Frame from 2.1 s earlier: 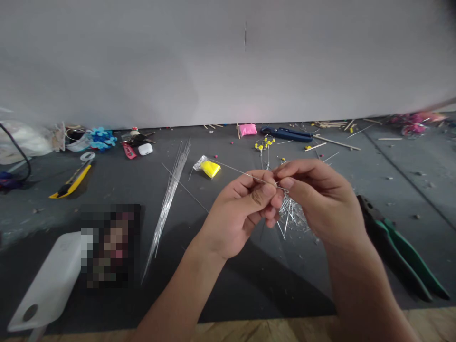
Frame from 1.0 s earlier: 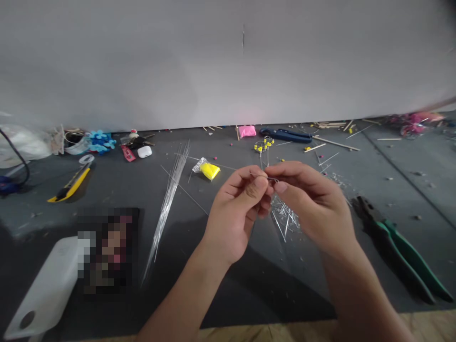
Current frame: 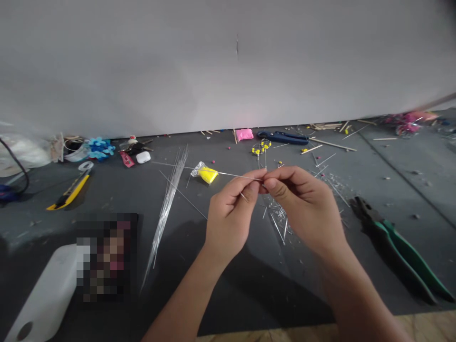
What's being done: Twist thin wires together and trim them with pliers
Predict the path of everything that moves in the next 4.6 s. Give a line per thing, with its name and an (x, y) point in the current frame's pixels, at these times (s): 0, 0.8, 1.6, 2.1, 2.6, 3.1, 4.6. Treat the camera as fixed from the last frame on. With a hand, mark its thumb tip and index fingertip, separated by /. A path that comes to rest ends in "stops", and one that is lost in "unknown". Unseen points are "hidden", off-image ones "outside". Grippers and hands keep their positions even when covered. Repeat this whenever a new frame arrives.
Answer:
thin silver wire: (210, 172) (201, 191) (196, 239) (198, 248) (204, 226) (247, 152) (234, 174)
thin silver wire: (244, 196) hidden hidden hidden (209, 260) (243, 184) (246, 182)
left hand: (258, 184)/(266, 173) (249, 190)/(251, 165) (267, 221)/(253, 248) (273, 237)/(255, 231) (261, 204)/(265, 213) (249, 188)/(252, 171) (251, 188)/(244, 150)
right hand: (264, 181)/(263, 184) (253, 190)/(247, 192) (252, 206)/(251, 213) (251, 210)/(249, 214) (259, 194)/(259, 196) (293, 166)/(291, 172) (281, 176)/(279, 186)

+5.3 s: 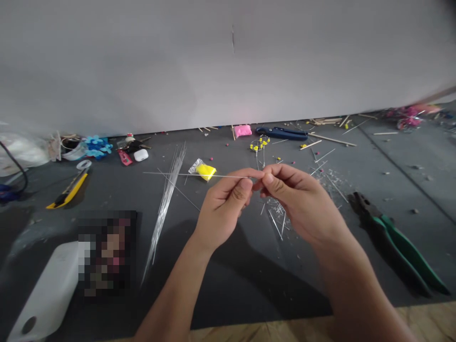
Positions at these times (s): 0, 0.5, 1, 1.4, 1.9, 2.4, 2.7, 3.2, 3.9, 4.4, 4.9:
thin silver wire: (207, 175) (205, 156) (209, 155) (215, 150) (232, 148) (227, 177) (210, 203) (209, 192) (214, 167) (216, 165) (219, 171)
thin silver wire: hidden hidden hidden (242, 177) (247, 188) (251, 199) (253, 207) hidden hidden hidden hidden
left hand: (249, 182)/(264, 176) (246, 177)/(254, 184) (244, 178)/(252, 178) (243, 177)/(257, 170) (242, 179)/(244, 156) (258, 195)/(246, 156) (259, 214)/(262, 171) (254, 203)/(266, 186) (252, 185)/(263, 182) (251, 181)/(259, 180) (251, 180)/(255, 182)
right hand: (262, 174)/(260, 182) (252, 180)/(251, 188) (253, 183)/(249, 188) (260, 180)/(260, 191) (268, 175)/(267, 182) (262, 187)/(262, 196) (265, 202)/(267, 211) (262, 199)/(262, 209) (257, 185)/(258, 198) (258, 183)/(260, 197) (255, 182)/(256, 195)

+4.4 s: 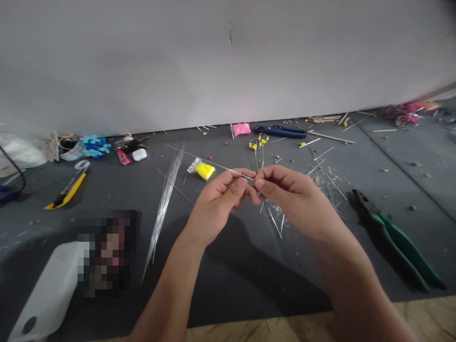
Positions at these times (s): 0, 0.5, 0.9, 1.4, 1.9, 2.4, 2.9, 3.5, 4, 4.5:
left hand: (249, 179)/(257, 178) (249, 178)/(253, 180) (250, 180)/(249, 185) (250, 178)/(253, 178) (250, 179)/(253, 179) (248, 177)/(248, 179) (250, 179)/(250, 178) (253, 181)/(255, 175) (255, 182)/(257, 178) (258, 180)/(260, 181)
right hand: (256, 181)/(259, 195) (254, 181)/(254, 193) (254, 182)/(254, 194) (255, 180)/(254, 190) (254, 180)/(254, 190) (253, 178)/(252, 188) (252, 178)/(251, 185) (259, 179)/(257, 186) stops

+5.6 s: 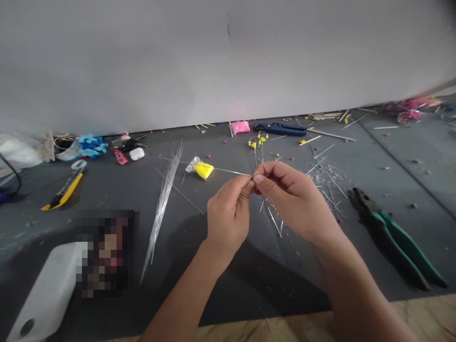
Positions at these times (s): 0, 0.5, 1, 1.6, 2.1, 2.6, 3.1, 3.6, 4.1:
thin silver wire: (212, 168) (213, 164) (211, 165) (214, 167) (224, 189) (276, 212) (266, 199) (261, 189) (261, 191)
left hand: (250, 183)/(260, 181) (256, 180)/(258, 181) (254, 184)/(258, 185) (255, 186)/(258, 185) (235, 185)/(240, 202) (280, 223)/(282, 223) (272, 204)/(277, 211) (262, 195)/(264, 195) (266, 197)/(267, 197)
right hand: (257, 177)/(255, 184) (257, 178)/(257, 183) (255, 177)/(255, 183) (256, 178)/(255, 184) (271, 193)/(275, 200) (280, 205)/(281, 215) (276, 193)/(275, 202) (264, 189)/(260, 189) (264, 191)/(267, 199)

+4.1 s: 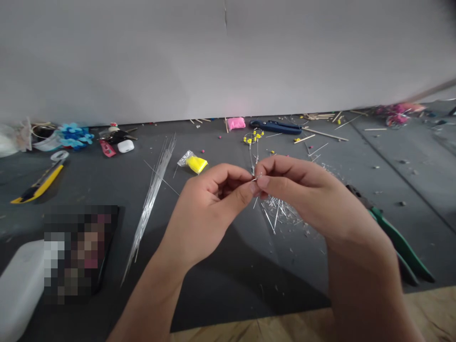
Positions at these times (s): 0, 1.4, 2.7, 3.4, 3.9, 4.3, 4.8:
thin silver wire: (254, 180) (265, 184) hidden (251, 181) (284, 170) (290, 149) (300, 152)
left hand: (260, 185)/(261, 186) (256, 186)/(262, 187) (249, 185)/(252, 192) (243, 176)/(247, 181) (238, 160)/(240, 168) (239, 166)/(241, 165) (236, 163)/(237, 172)
right hand: (257, 179)/(260, 188) (259, 198)/(265, 191) (257, 195)/(259, 199) (256, 194)/(251, 192) (254, 175)/(254, 169) (253, 162)/(255, 165) (240, 176)/(241, 177)

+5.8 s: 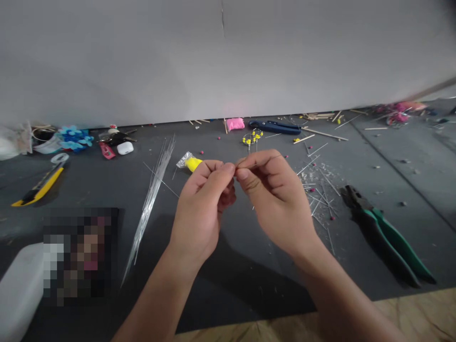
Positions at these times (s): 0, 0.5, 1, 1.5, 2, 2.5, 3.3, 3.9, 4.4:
thin silver wire: (292, 154) (296, 148) (296, 150) (295, 153) (294, 152) (293, 151) (291, 151) (296, 150) (283, 152)
thin silver wire: hidden hidden (225, 168) (230, 164) (231, 162) (234, 162) (234, 162) (240, 165) (233, 164)
left hand: (232, 165)/(226, 182) (234, 167)/(227, 186) (234, 179)/(226, 185) (232, 175)/(235, 174) (228, 172)/(238, 172) (228, 171)/(240, 176) (230, 167)/(235, 177) (244, 172)/(243, 165) (233, 170)/(236, 165)
right hand: (238, 173)/(239, 176) (240, 171)/(243, 174) (243, 169)/(246, 171) (246, 165)/(252, 169) (248, 163)/(251, 166) (248, 163)/(251, 167) (249, 162)/(254, 167) (261, 153)/(265, 158) (252, 158)/(256, 162)

